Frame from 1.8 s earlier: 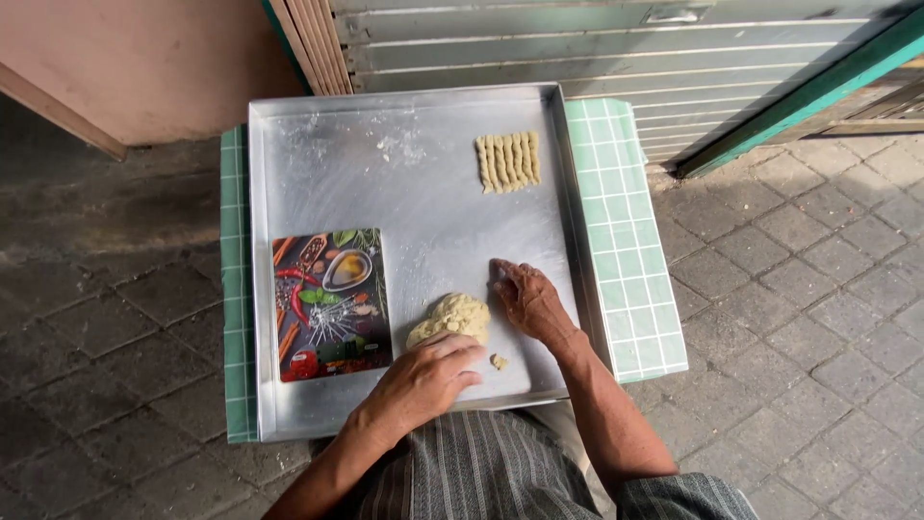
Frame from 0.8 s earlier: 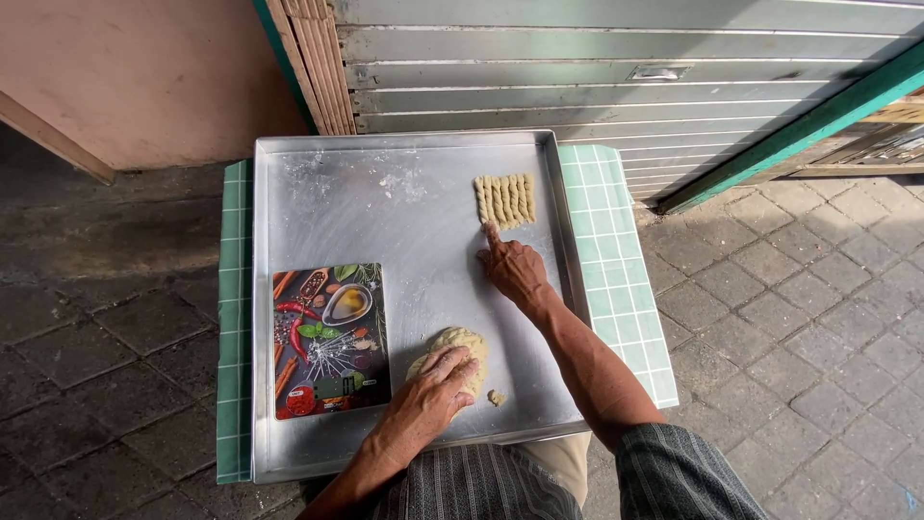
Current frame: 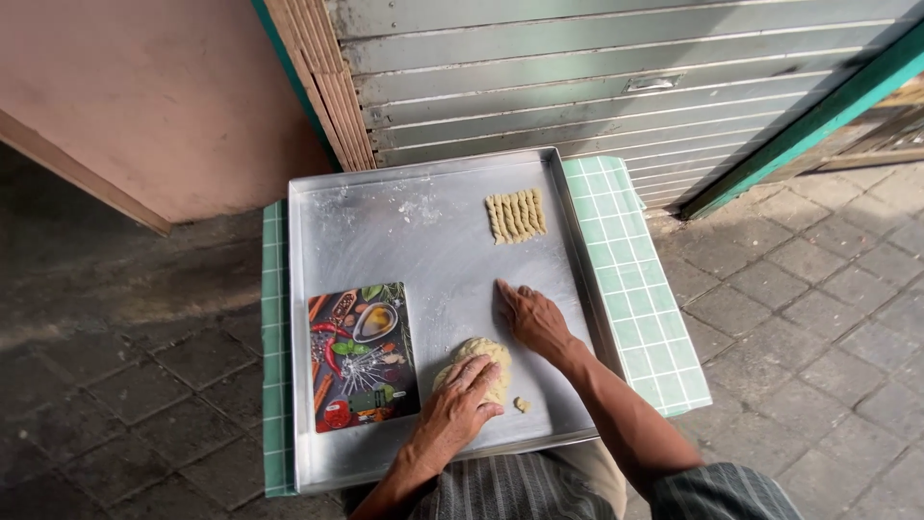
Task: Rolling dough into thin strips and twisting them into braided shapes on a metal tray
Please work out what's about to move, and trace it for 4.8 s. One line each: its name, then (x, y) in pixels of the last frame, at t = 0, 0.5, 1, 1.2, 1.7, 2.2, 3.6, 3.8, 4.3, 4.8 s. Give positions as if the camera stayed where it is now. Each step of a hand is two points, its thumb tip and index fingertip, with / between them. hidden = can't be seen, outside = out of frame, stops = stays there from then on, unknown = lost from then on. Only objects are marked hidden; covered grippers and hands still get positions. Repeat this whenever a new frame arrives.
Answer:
small dough piece: (520, 404) (520, 404) hidden hidden hidden (517, 378) hidden (363, 328) (372, 331) (372, 331)
left hand: (500, 410)/(493, 365) (480, 378)/(488, 359) (496, 402)/(493, 368) (496, 398)/(486, 366) (496, 399)/(482, 358) (493, 381)/(490, 357) (413, 350)/(412, 337) (366, 322)/(366, 315) (305, 326)/(302, 299) (224, 362)/(251, 324)
right hand: (503, 304)/(500, 278) (505, 373)/(501, 347) (510, 393)/(514, 382) (516, 407)/(516, 401) (486, 383)/(487, 364) (518, 384)/(511, 374) (484, 370)/(481, 371) (497, 367)/(498, 367) (491, 365)/(491, 367) (517, 329)/(495, 332)

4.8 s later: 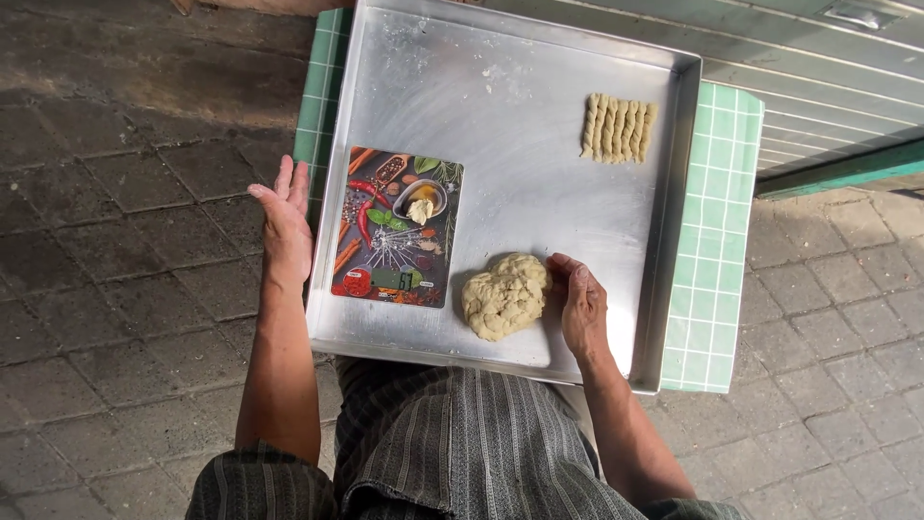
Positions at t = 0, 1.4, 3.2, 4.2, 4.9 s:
small dough piece: (420, 211) (444, 223) (394, 224) (401, 217) (511, 309)
left hand: (250, 191)/(284, 156) (447, 232)/(444, 228) outside (383, 223)/(392, 204) (502, 321)/(507, 305)
right hand: (583, 263)/(550, 256) (573, 269)/(561, 260) (586, 299)/(569, 284) (608, 281)/(594, 274) (529, 311)/(529, 314)

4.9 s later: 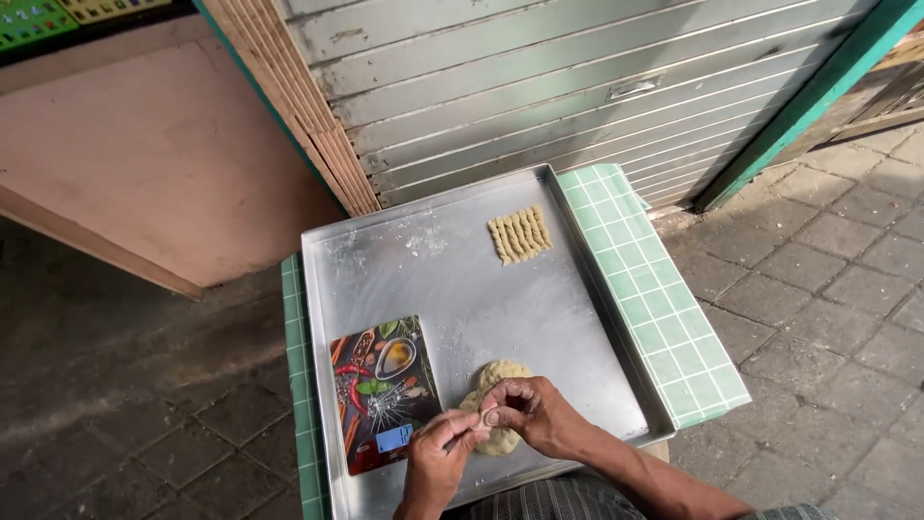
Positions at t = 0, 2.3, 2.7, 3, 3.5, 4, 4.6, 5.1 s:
small dough piece: (484, 422) (490, 384) (491, 386) (492, 388) (493, 389) (490, 386) (497, 379) (497, 377)
left hand: (482, 436)/(477, 420) (479, 385)/(506, 373) (484, 393)/(493, 390) (487, 398)/(483, 383) (488, 399)/(488, 398) (479, 394)/(480, 385) (484, 385)/(481, 365) (488, 386)/(483, 368)
right hand: (484, 415)/(487, 418) (489, 389)/(488, 387) (490, 410)/(486, 410) (502, 392)/(496, 389) (499, 395)/(496, 392) (486, 397)/(480, 390) (498, 386)/(487, 374) (500, 387)/(494, 381)

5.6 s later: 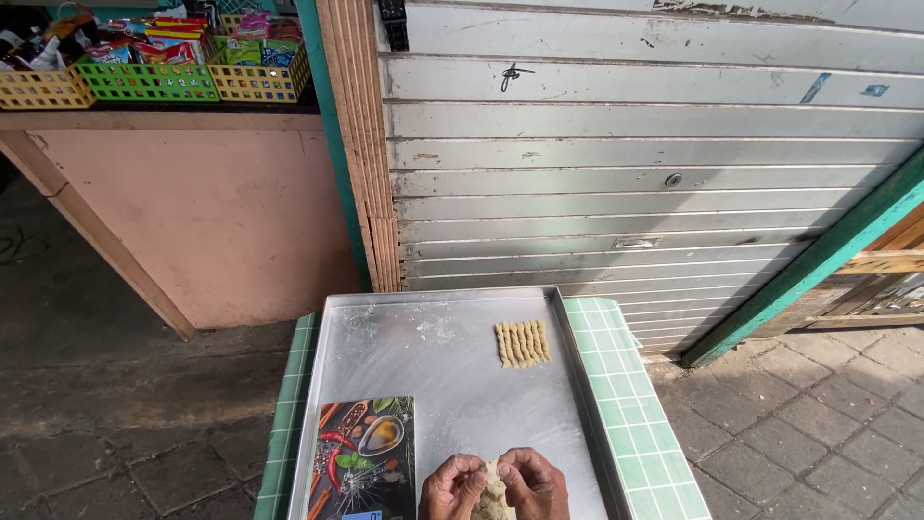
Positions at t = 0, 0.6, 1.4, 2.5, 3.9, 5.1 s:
right hand: (498, 461)/(498, 462) (480, 475)/(486, 492) (481, 480)/(472, 476) (492, 473)/(494, 461) (486, 480)/(482, 465) (496, 470)/(482, 457)

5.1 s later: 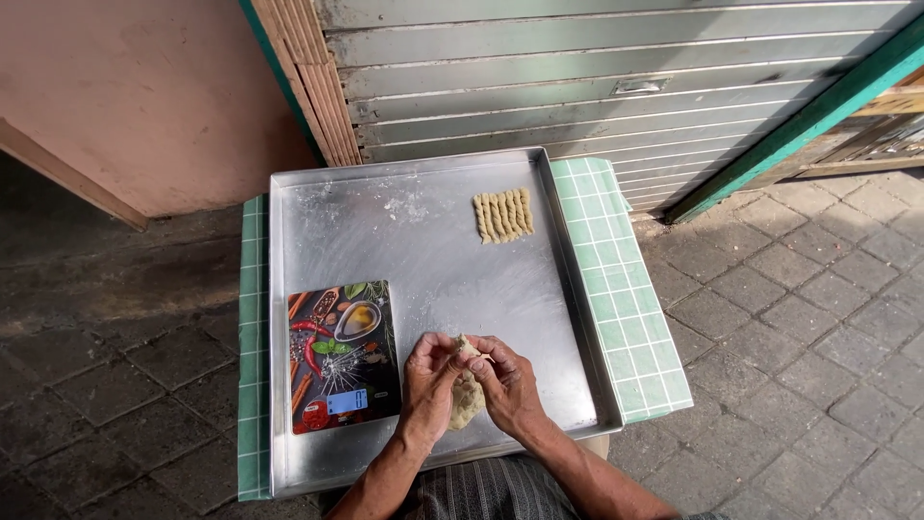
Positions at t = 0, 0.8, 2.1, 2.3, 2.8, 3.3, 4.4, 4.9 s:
left hand: (466, 358)/(458, 341) (479, 374)/(478, 355) (466, 358)/(471, 352) (458, 354)/(470, 361) (465, 338)/(473, 357) (467, 348)/(478, 363) (464, 349)/(466, 346) (467, 353)/(475, 346)
right hand: (475, 355)/(460, 341) (488, 354)/(481, 357) (472, 364)/(471, 357) (474, 358)/(477, 369) (467, 357)/(471, 345) (489, 344)/(487, 346) (471, 361)/(472, 339) (480, 352)/(484, 346)

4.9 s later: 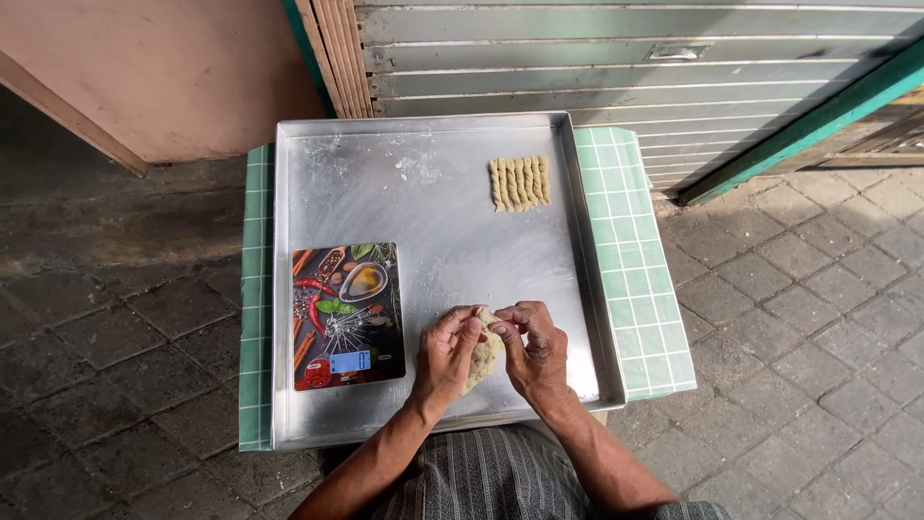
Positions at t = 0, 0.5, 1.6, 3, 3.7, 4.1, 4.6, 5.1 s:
small dough piece: (485, 316) (502, 326) (497, 331) (494, 321) (493, 318) (445, 340) (484, 332) (477, 321)
left hand: (480, 321)/(487, 314) (491, 322)/(496, 339) (493, 329)/(495, 318) (498, 330)/(492, 318) (480, 317)/(484, 308) (440, 342)/(446, 337) (483, 328)/(486, 315) (472, 327)/(473, 319)
right hand: (494, 321)/(497, 316) (501, 331)/(495, 320) (503, 315)/(502, 313) (502, 313)/(497, 308) (487, 325)/(492, 314) (453, 345)/(459, 339) (485, 330)/(480, 325) (484, 329)/(474, 330)

